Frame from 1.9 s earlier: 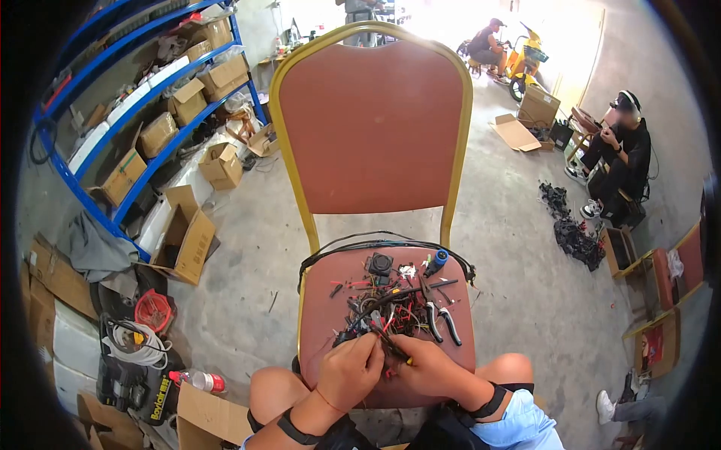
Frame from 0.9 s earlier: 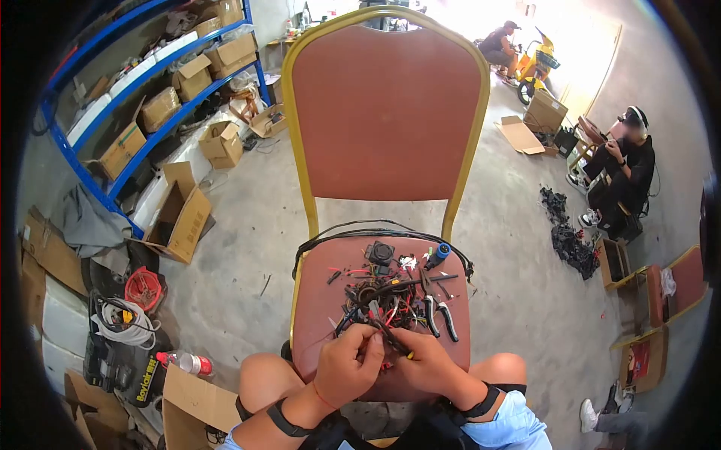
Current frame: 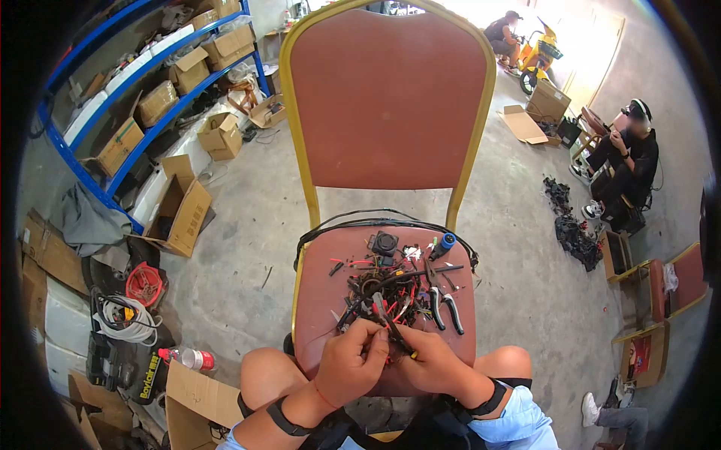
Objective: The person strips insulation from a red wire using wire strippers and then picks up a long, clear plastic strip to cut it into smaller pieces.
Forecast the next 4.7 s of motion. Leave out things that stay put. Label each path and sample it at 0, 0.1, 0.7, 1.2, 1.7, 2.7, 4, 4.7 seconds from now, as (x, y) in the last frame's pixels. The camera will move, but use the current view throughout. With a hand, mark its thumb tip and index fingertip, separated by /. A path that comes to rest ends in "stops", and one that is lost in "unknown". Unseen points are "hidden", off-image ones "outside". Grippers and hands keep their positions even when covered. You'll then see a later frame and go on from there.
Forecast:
yellow-handled wire strippers: (402, 343) (402, 342) (402, 342) (402, 340) (408, 338) (417, 338) (412, 349) (410, 324)
red wire with silvery strands and connector harness: (385, 326) (385, 327) (385, 325) (385, 327) (386, 330) (344, 427) outside (332, 317)
left hand: (385, 334)/(382, 335) (384, 334)/(382, 335) (384, 333)/(380, 336) (386, 333)/(383, 334) (386, 337)/(394, 330) (330, 447)/(343, 442) outside (315, 332)/(344, 325)
right hand: (398, 357)/(384, 326) (398, 357)/(385, 326) (399, 356)/(385, 327) (400, 352)/(389, 331) (402, 350)/(393, 325) (408, 345)/(400, 343) (400, 336)/(390, 336) (415, 325)/(416, 289)

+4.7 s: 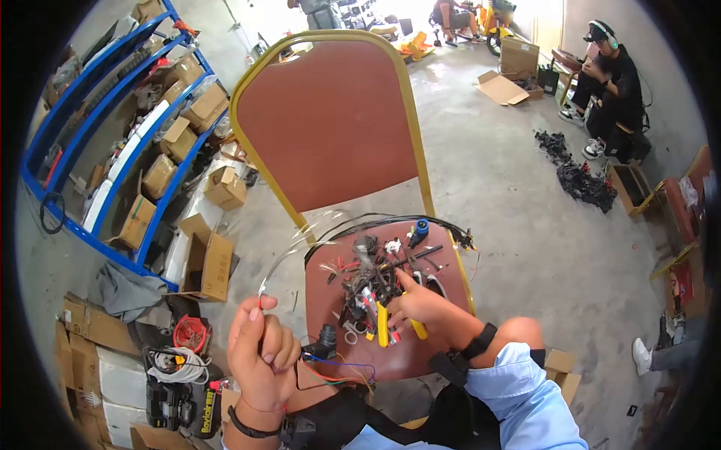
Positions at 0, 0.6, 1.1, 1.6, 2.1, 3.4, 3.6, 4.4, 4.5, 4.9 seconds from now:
yellow-handled wire strippers: (391, 308) (390, 302) (391, 302) (412, 269) (386, 316) (373, 317) (374, 318) (383, 299) (382, 301) (375, 309)
red wire with silvery strands and connector harness: (261, 297) (293, 308) (304, 298) (297, 289) (310, 290) (352, 304) (359, 306) (357, 303) stops
left hand: (252, 307)/(272, 302) (281, 322)/(299, 317) (297, 310)/(313, 305) (292, 298)/(306, 293) (304, 300)/(315, 296) (351, 311)/(359, 320) (357, 314)/(364, 320) (357, 314)/(362, 307) stops
right hand: (391, 308)/(394, 277) (390, 303)/(388, 294) (391, 314)/(379, 301) (411, 282)/(394, 256) (386, 329)/(364, 311) (375, 327)/(359, 302) (374, 323)/(363, 304) (375, 310)/(367, 295) (375, 313)/(366, 300) (378, 324)/(361, 295)

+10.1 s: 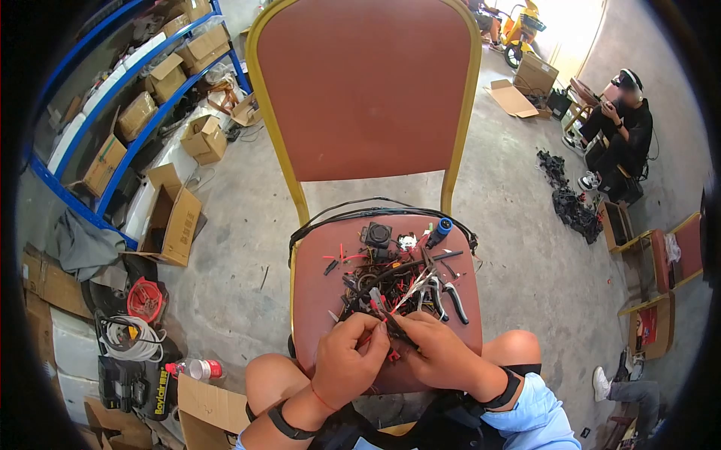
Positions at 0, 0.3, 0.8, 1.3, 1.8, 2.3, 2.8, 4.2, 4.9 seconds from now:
yellow-handled wire strippers: (400, 332) (400, 333) (403, 335) (404, 334) (401, 335) (401, 333) (407, 331) (420, 315) (424, 294)
red wire with silvery strands and connector harness: (384, 319) (386, 320) (391, 322) (392, 320) (392, 322) (389, 323) (392, 327) (338, 425) outside
left hand: (383, 330)/(379, 331) (385, 331)/(381, 331) (390, 334)/(388, 333) (391, 333)/(387, 334) (391, 333)/(385, 332) (388, 335)/(384, 334) (388, 338)/(390, 330) outside/(327, 443) outside
right hand: (399, 349)/(387, 320) (401, 347)/(387, 321) (407, 346)/(391, 311) (407, 346)/(395, 318) (405, 345)/(396, 323) (400, 338)/(394, 321) (402, 338)/(391, 319) (407, 331)/(400, 315) (414, 314)/(416, 297)

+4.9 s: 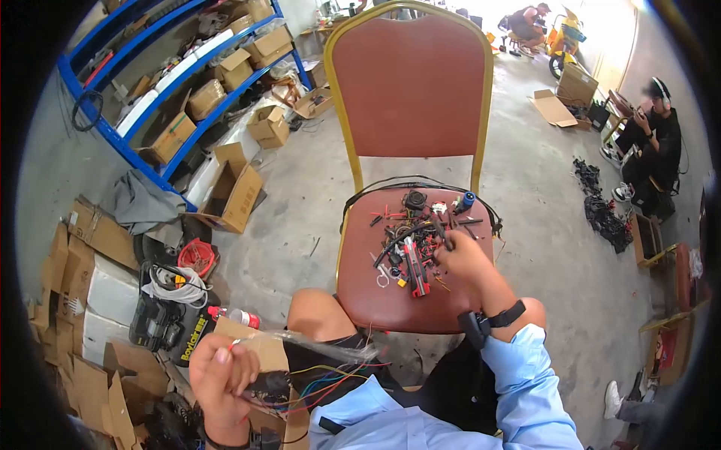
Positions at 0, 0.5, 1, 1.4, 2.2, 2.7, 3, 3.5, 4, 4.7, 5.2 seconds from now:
yellow-handled wire strippers: (444, 238) (454, 272) stops
red wire with silvery strands and connector harness: (241, 343) (357, 269) (426, 301) (427, 294) (424, 310) (408, 326) (396, 331) (384, 324) (407, 331) (434, 329) (409, 241)
left hand: (217, 347)/(236, 354) (337, 280)/(355, 284) (414, 315)/(420, 313) (414, 309)/(419, 309) (416, 324)/(420, 328) (395, 342)/(401, 346) (382, 350)/(389, 353) (371, 337)/(378, 343) (392, 348)/(400, 350) (424, 344)/(427, 349) (401, 251)/(408, 261)
right hand: (435, 252)/(438, 242) (431, 289)/(417, 290) (475, 221)/(458, 211) (487, 204)/(470, 210) (478, 208)/(466, 215) (481, 204)/(470, 209) (471, 200)/(461, 204) (462, 201)/(443, 204) (467, 201)/(459, 201) (502, 204)/(500, 204) (490, 198)/(476, 200)

